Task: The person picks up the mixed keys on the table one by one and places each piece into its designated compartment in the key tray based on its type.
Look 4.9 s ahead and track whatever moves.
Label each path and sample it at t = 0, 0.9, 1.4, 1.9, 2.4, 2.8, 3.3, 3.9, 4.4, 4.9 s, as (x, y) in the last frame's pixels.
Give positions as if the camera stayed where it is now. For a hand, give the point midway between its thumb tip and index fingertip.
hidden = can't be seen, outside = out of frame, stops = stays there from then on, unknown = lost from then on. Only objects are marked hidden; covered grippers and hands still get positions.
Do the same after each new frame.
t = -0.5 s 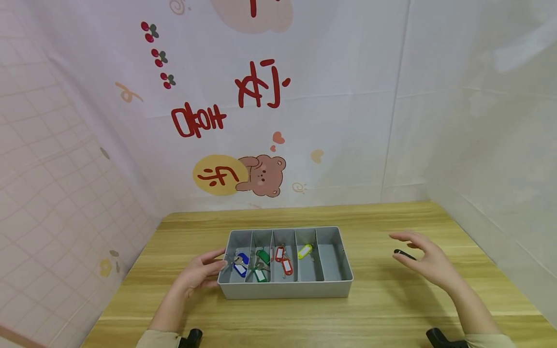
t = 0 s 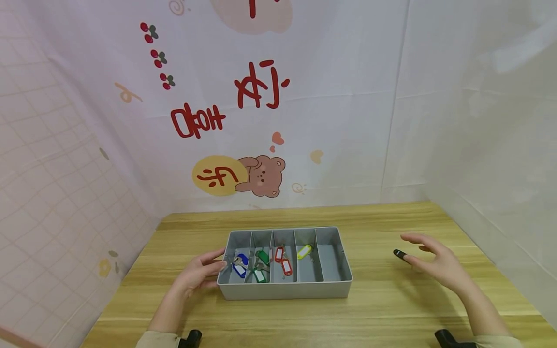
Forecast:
right hand: (405, 249) (419, 252) (421, 256) (419, 260) (419, 264) (418, 263) (419, 262) (420, 256) (415, 250) (407, 243)

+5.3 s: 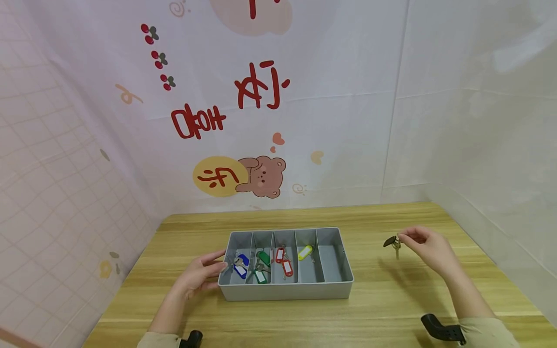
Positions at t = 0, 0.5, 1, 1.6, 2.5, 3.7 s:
key with black tag: (393, 244) (383, 240) (374, 237) (357, 235) (345, 237) (333, 246)
right hand: (401, 237) (391, 234) (382, 230) (365, 228) (350, 231) (337, 243)

